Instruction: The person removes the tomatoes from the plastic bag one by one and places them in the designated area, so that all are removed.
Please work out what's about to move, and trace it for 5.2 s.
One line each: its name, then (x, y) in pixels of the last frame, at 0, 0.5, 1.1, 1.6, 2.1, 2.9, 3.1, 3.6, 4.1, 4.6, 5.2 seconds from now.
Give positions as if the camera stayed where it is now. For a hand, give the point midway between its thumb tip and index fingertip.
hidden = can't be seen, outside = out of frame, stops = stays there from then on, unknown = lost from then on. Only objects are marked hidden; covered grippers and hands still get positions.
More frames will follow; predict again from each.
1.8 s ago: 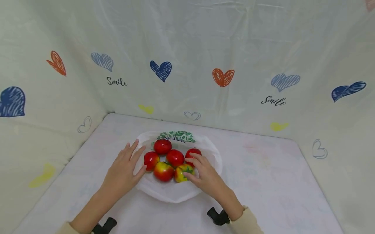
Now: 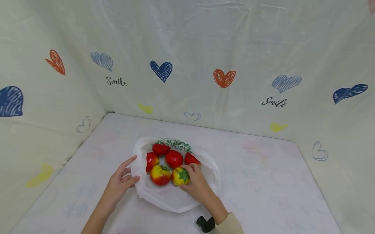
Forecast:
yellow-red tomato: (180, 176) (179, 177) (180, 176) (180, 175) (184, 175) (199, 173) (206, 171) (220, 167) (229, 165) (237, 164) (239, 165)
right hand: (178, 178) (177, 179) (177, 178) (177, 178) (180, 178) (196, 175) (202, 174) (217, 170) (228, 167) (235, 165) (237, 165)

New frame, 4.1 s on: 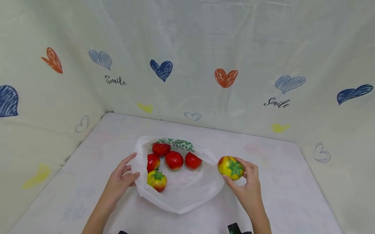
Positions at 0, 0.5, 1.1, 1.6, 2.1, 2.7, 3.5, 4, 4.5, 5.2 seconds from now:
yellow-red tomato: (231, 168) (238, 167) (240, 167) stops
right hand: (229, 169) (237, 167) (239, 167) (239, 168) (238, 170) (239, 169) (239, 165) (212, 171) (187, 180) (162, 182)

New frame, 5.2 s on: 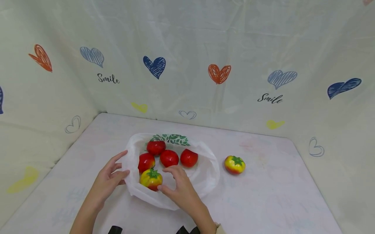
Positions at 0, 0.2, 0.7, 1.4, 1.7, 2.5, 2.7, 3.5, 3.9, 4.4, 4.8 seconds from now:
yellow-red tomato: (151, 179) (151, 179) (151, 179) (150, 179) (150, 179) (156, 176) (159, 175) (170, 172) (179, 169) (192, 165) (211, 160)
right hand: (157, 180) (154, 180) (150, 179) (146, 181) (146, 181) (152, 177) (154, 176) (167, 174) (176, 172) (190, 168) (210, 163)

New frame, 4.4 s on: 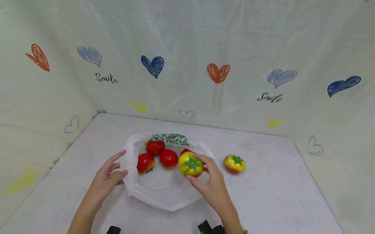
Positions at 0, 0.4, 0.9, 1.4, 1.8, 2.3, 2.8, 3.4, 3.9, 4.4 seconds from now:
yellow-red tomato: (191, 165) (210, 159) (230, 156) (244, 157) (250, 159) (256, 162) (256, 166) stops
right hand: (189, 168) (209, 163) (231, 159) (245, 158) (252, 160) (257, 162) (257, 165) (256, 167) (256, 166) (254, 158)

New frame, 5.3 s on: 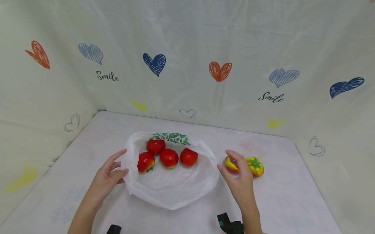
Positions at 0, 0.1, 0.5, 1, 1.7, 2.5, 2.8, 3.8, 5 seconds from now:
yellow-red tomato: (169, 158) (169, 158) (169, 158) (169, 158) (169, 158) (169, 155) (169, 154) (168, 159) (174, 166)
right hand: (221, 161) (216, 162) (197, 167) (174, 171) (161, 168) (163, 158) (163, 156) (164, 161) (170, 168)

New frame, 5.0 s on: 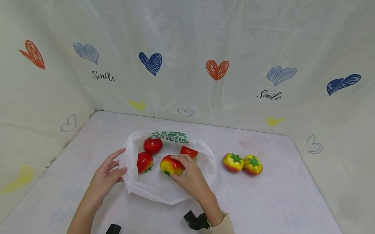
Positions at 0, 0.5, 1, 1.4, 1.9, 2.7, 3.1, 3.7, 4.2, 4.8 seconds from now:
yellow-red tomato: (172, 166) (180, 166) (194, 162) (207, 161) (223, 157) (249, 156) (262, 158) (276, 163) (273, 169) (270, 175)
right hand: (167, 168) (178, 167) (194, 164) (209, 161) (227, 157) (259, 157) (273, 161) (287, 166) (285, 171) (281, 175)

